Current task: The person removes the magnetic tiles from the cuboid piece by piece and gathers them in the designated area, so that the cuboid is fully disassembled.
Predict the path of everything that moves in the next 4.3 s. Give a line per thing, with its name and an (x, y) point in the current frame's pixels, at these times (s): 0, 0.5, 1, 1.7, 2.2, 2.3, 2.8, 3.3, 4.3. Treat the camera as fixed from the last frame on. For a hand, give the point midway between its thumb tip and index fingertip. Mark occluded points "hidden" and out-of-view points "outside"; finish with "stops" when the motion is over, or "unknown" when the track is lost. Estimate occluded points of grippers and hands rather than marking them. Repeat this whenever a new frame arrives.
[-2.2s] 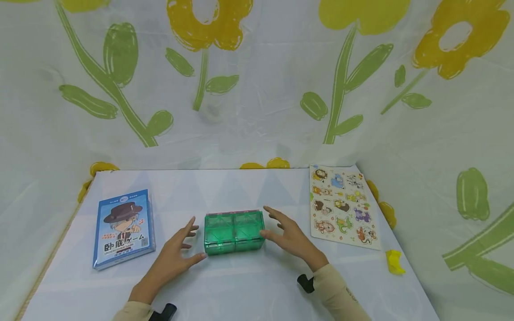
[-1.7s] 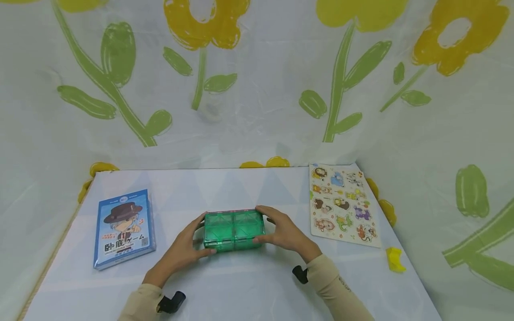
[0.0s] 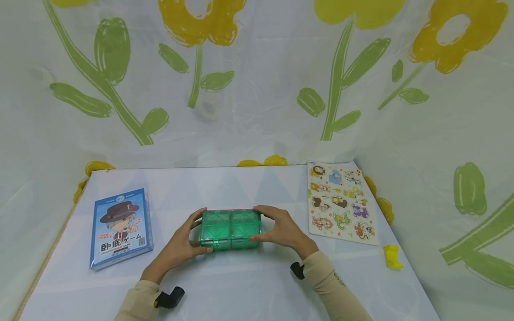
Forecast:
green square magnetic tile: (245, 224) (245, 224) (245, 224) (243, 210) (245, 204) (245, 204) (245, 204) (244, 202) (257, 185)
right hand: (250, 225) (250, 225) (250, 225) (251, 211) (251, 211) (251, 211) (251, 211) (250, 209) (260, 196)

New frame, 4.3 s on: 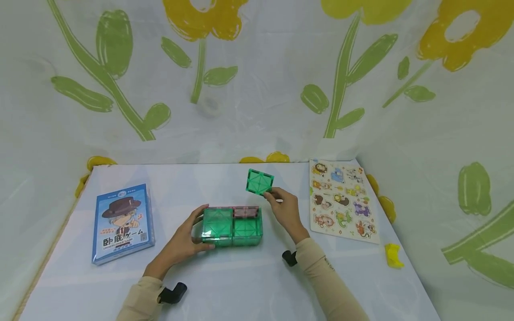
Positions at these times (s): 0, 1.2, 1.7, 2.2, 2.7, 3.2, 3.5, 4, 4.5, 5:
green square magnetic tile: (259, 183) (287, 179) stops
right hand: (262, 194) (294, 182) (295, 183) (297, 182) (298, 182) (297, 181) (286, 180) (265, 193) (254, 212) (254, 215)

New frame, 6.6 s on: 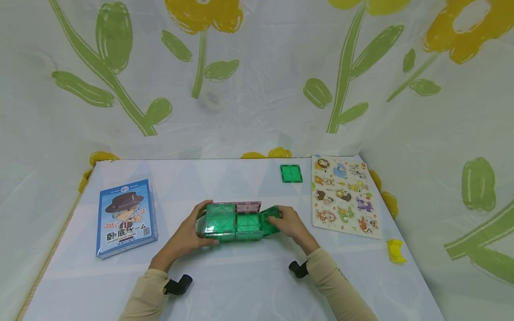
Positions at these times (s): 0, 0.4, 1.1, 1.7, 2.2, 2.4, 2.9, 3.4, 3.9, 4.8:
green square magnetic tile: (271, 220) (270, 220) (271, 220) (276, 208) (276, 190) (274, 188) (268, 181) (269, 175) stops
right hand: (268, 220) (268, 219) (269, 218) (277, 199) (283, 190) (281, 187) (274, 182) (275, 177) stops

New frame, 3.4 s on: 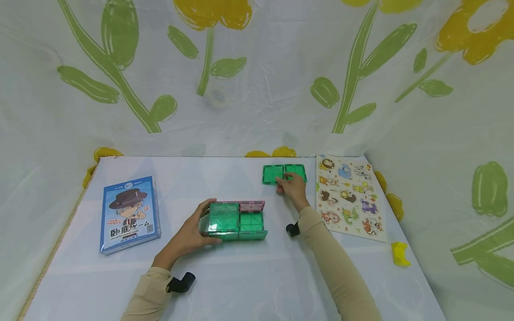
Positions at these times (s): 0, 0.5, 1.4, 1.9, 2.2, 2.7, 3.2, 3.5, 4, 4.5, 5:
right hand: (279, 176) (279, 176) (278, 176) (272, 181) (263, 184) (244, 199) (239, 212) stops

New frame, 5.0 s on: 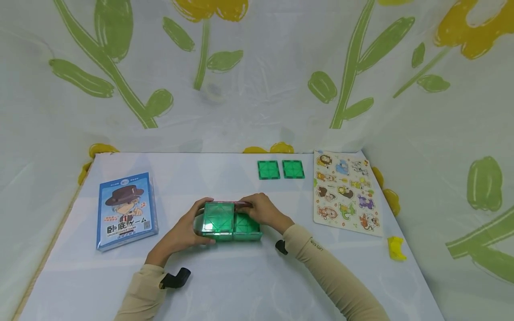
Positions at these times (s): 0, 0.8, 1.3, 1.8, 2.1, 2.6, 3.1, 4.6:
pink square magnetic tile: (245, 205) (248, 197) (247, 197) (252, 198) (255, 198) (251, 190) (249, 179) (243, 172)
right hand: (236, 210) (241, 200) (241, 195) (252, 202) (256, 200) (253, 192) (253, 184) (246, 183)

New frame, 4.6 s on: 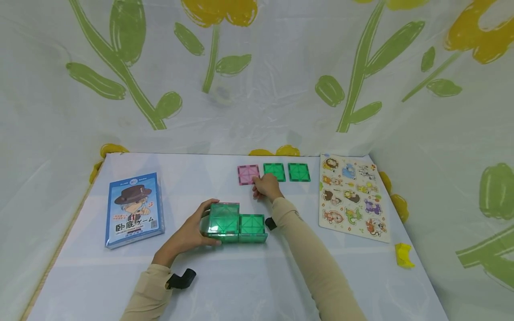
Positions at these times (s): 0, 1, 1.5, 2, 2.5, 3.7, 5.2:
green square magnetic tile: (254, 238) (254, 238) (254, 238) (254, 238) (253, 237) (252, 238) (266, 229)
right hand: (251, 185) (249, 185) (253, 194) (247, 225) (246, 242) (245, 242) (263, 232)

